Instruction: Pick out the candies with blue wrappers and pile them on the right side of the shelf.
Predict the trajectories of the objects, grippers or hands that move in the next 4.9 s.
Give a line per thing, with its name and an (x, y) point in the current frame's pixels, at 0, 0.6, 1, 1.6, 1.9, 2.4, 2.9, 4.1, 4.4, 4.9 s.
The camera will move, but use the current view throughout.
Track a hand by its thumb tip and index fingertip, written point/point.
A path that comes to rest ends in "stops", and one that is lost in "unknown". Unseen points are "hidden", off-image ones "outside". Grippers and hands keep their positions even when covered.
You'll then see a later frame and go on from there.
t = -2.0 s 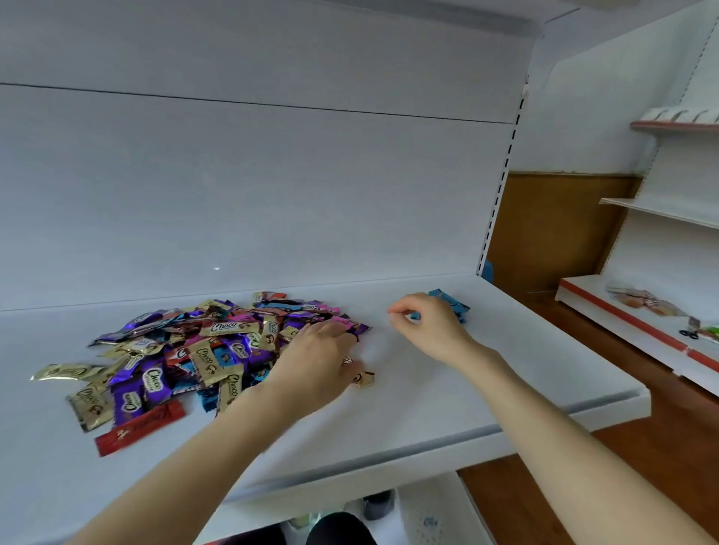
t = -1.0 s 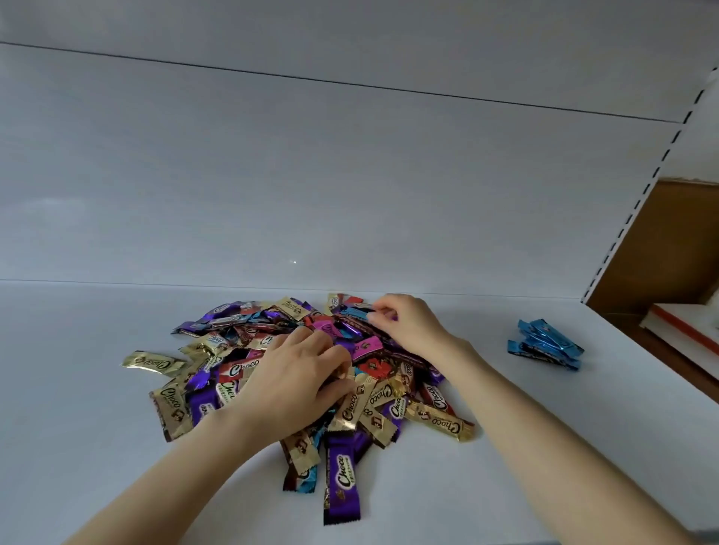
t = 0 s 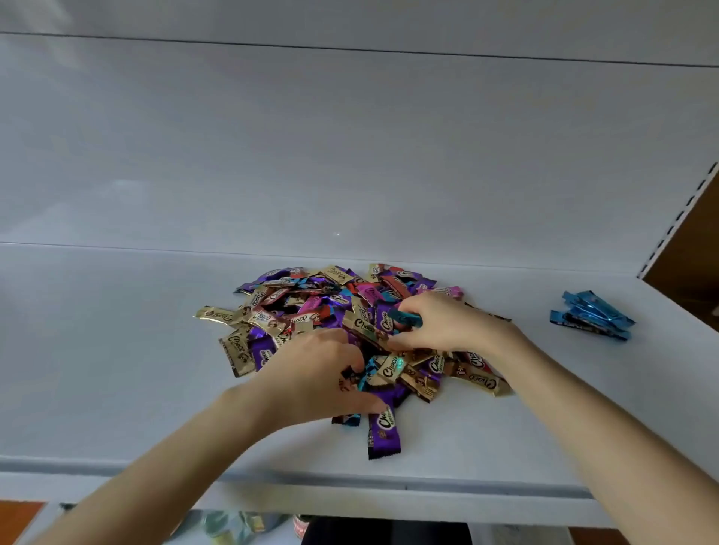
bunch of blue candies: (406, 319) (428, 288) (494, 294) (496, 306) (552, 312) (632, 332) hidden (615, 349) stops
bunch of blue candies: (362, 382) (354, 366) (337, 303) (317, 322) (398, 275) (574, 348) (563, 349) stops
bunch of blue candies: hidden hidden hidden hidden hidden hidden hidden hidden (275, 271) (278, 327)
bunch of blue candies: hidden hidden hidden hidden hidden hidden hidden (341, 361) (336, 356) (359, 284)
left hand: (389, 394)/(366, 358) (348, 377)/(348, 351) (331, 311)/(334, 290) (326, 340)/(315, 330) (389, 282)/(385, 266) (571, 344)/(560, 322) (469, 297)/(472, 300) (340, 331)/(335, 326) (272, 266)/(274, 275) (295, 344)/(270, 335)
right hand: (379, 341)/(400, 336) (415, 283)/(416, 291) (486, 265)/(486, 272) (483, 279)/(482, 287) (541, 277)/(541, 289) (610, 304)/(615, 302) (552, 296)/(544, 293) (357, 322)/(362, 326) (321, 360)/(343, 354) (357, 298)/(356, 280)

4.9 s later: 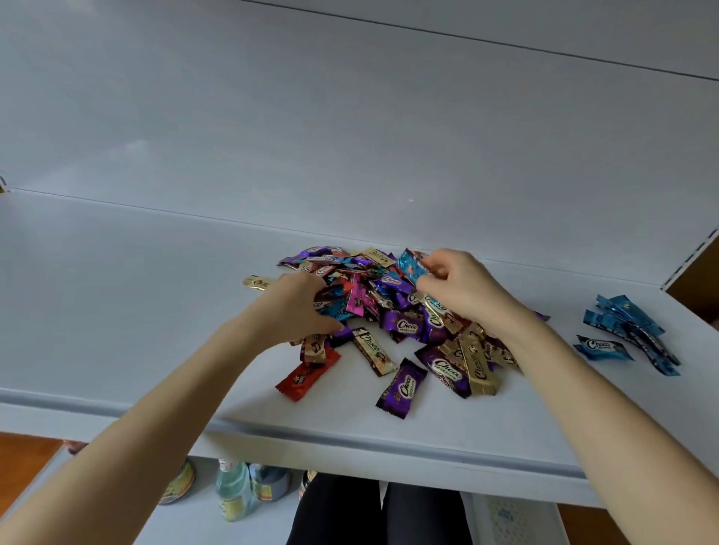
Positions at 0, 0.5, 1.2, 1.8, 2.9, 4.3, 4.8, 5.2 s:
bunch of blue candies: (330, 301) (302, 251) (376, 247) (364, 222) (431, 235) (579, 302) stops
bunch of blue candies: (411, 267) (400, 266) (419, 263) (471, 252) (507, 255) hidden hidden hidden
left hand: (346, 319)/(321, 308) (311, 270)/(296, 264) (373, 260)/(359, 261) (367, 215)/(363, 224) (438, 259)/(424, 255) (516, 254)/(516, 257) (404, 255)/(404, 255) (422, 262)/(422, 248)
right hand: (412, 280)/(409, 263) (387, 288)/(392, 284) (406, 257)/(411, 258) (453, 257)/(460, 260) (504, 246)/(507, 245) (565, 292)/(557, 289) (461, 270)/(453, 271) (445, 269)/(447, 272)

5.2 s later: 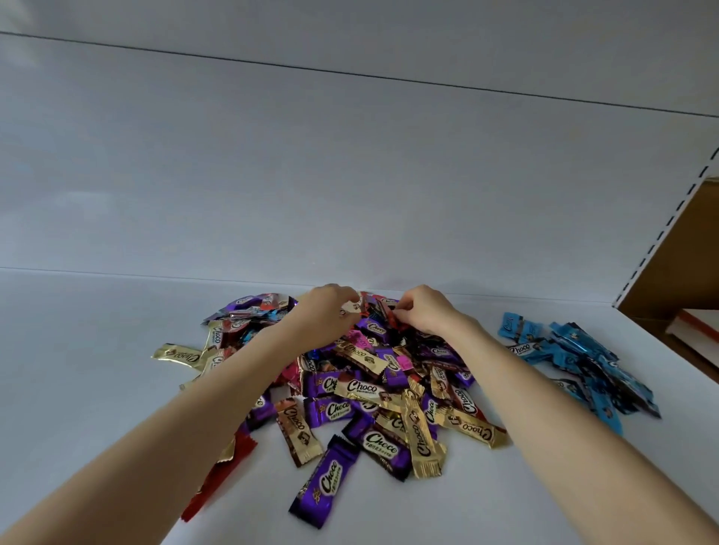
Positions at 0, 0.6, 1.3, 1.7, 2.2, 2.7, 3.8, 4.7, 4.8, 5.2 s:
blue candy: hidden (381, 310) (438, 302) hidden hidden hidden hidden hidden hidden hidden
bunch of blue candies: hidden hidden hidden (466, 356) (422, 340) (339, 366) (328, 326) (278, 336) stops
bunch of blue candies: hidden hidden hidden hidden (275, 315) hidden (246, 323) (195, 299) (193, 300) (230, 330)
left hand: (361, 308)/(362, 290) (351, 328)/(353, 331) (347, 312)/(346, 314) (305, 316)/(304, 310) (258, 311)/(267, 304) (271, 317)/(281, 312) (260, 316)/(233, 329) (191, 314)/(198, 306) (188, 313)/(196, 314) (240, 337)/(217, 346)
right hand: (390, 311)/(395, 312) (374, 309)/(379, 316) (450, 278)/(450, 279) (423, 341)/(420, 338) (395, 334)/(401, 331) (303, 345)/(286, 352) (317, 318)/(323, 318) (237, 325)/(278, 314) (250, 322)/(277, 317) (241, 320)/(282, 311)

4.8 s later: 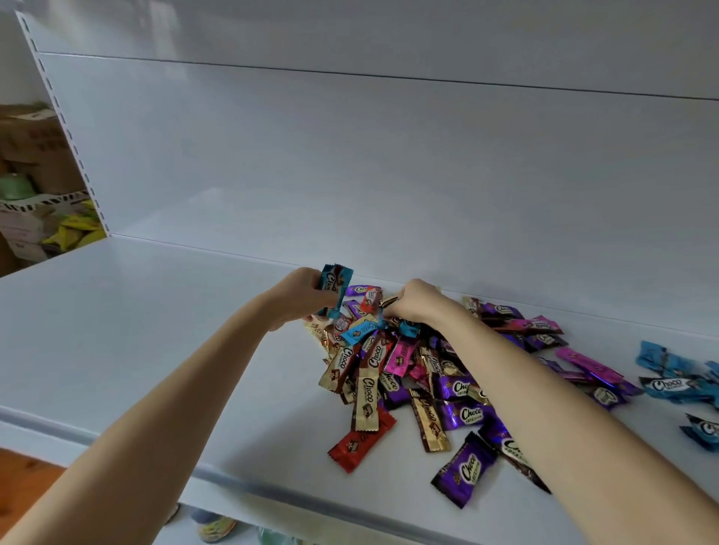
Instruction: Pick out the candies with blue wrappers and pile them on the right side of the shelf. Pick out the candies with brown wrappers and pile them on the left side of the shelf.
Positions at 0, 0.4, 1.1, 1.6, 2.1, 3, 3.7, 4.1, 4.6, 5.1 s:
bunch of blue candies: (404, 326) (407, 327) (469, 278) outside outside stops
bunch of blue candies: (334, 288) (361, 318) (381, 279) (648, 348) outside hidden hidden hidden hidden hidden
blue candy: hidden hidden hidden hidden hidden hidden hidden hidden (533, 378) (537, 351)
left hand: (330, 299)/(335, 300) (369, 326)/(350, 331) (400, 292)/(386, 298) (672, 369)/(650, 362) outside/(702, 356) (560, 352)/(556, 345) (425, 357)/(434, 357) (422, 349)/(424, 322) (387, 334)/(395, 315) (426, 346)/(427, 335)
right hand: (375, 314)/(400, 312) (368, 311)/(403, 307) (445, 262)/(446, 260) outside outside (620, 355)/(602, 354) (529, 395)/(513, 365) (507, 404)/(499, 352) (532, 371)/(520, 359) (552, 323)/(545, 329)

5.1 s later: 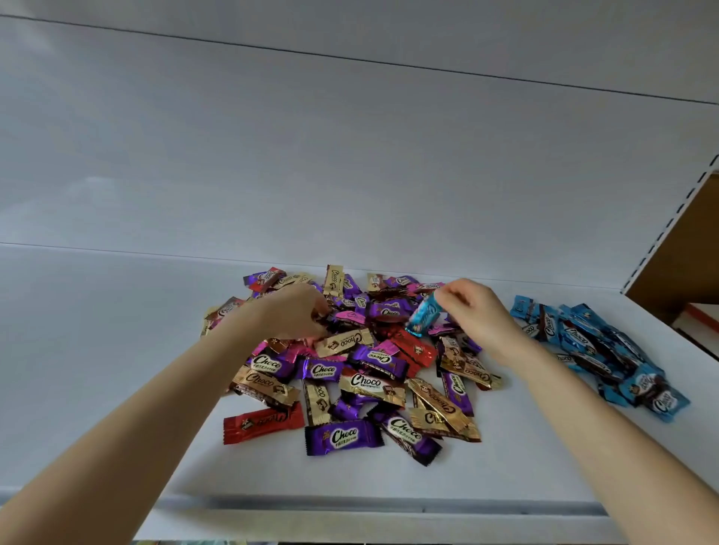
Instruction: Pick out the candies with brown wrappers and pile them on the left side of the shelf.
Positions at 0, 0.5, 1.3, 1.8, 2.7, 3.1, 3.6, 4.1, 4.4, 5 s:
blue candy: hidden hidden (284, 276) (464, 299) hidden hidden hidden hidden hidden hidden
bunch of brown candies: hidden hidden hidden hidden hidden hidden (339, 282) (269, 274) (273, 282) (365, 319)
left hand: (327, 323)/(330, 313) (334, 319)/(326, 320) (281, 272)/(288, 251) (406, 358)/(400, 313) (321, 314)/(311, 297) (328, 306)/(313, 322) (341, 274)/(343, 288) (274, 284)/(285, 281) (283, 286)/(294, 284) (372, 303)/(363, 321)
right hand: (435, 287)/(430, 293) (429, 279)/(426, 285) (401, 263)/(400, 273) (474, 273)/(469, 282) (447, 283)/(442, 287) (387, 308)/(393, 305) (337, 296)/(336, 283) (334, 330)/(332, 325) (323, 342)/(327, 319) (408, 336)/(409, 351)

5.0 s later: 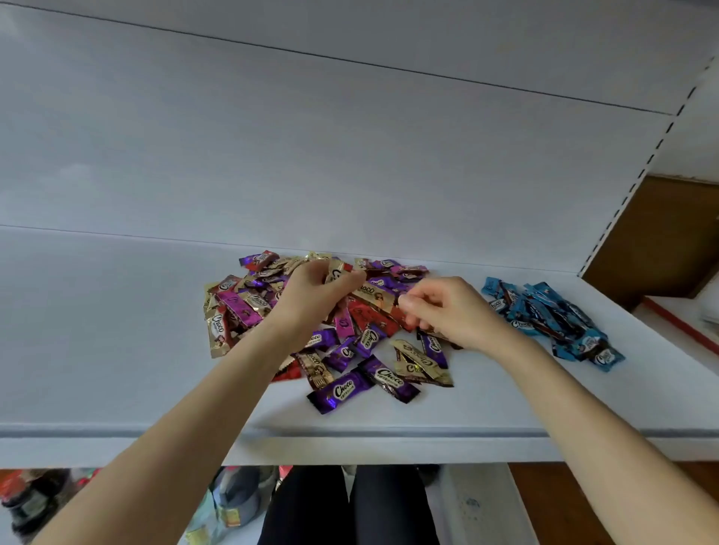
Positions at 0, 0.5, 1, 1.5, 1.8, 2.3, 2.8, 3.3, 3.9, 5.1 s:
bunch of brown candies: (357, 285) (367, 303) (394, 307) (402, 312) (391, 301) (393, 290) (370, 283) (267, 266) (146, 253) (126, 262)
brown Choco candy: (421, 360) (431, 334) (394, 310) hidden hidden hidden hidden hidden hidden hidden
brown Choco candy: hidden (409, 363) (406, 353) (407, 302) (388, 296) (393, 280) (369, 275) hidden hidden hidden
brown and red Choco candy: hidden hidden hidden hidden (428, 312) (443, 320) (417, 298) (299, 268) hidden hidden
left hand: (363, 272)/(355, 288) (387, 283)/(372, 288) (388, 281)/(380, 284) (401, 301)/(397, 304) (382, 284)/(373, 294) (388, 281)/(382, 283) (373, 276)/(351, 260) (285, 266)/(280, 266) (151, 249)/(128, 252) (240, 268)/(226, 281)
right hand: (395, 299)/(395, 311) (438, 327)/(448, 350) (395, 366)/(427, 375) (419, 306)/(412, 304) (432, 312)/(437, 324) (444, 283)/(437, 291) (425, 265)/(416, 270) (310, 239)/(300, 235) (255, 313)/(253, 308) (274, 289)/(295, 283)

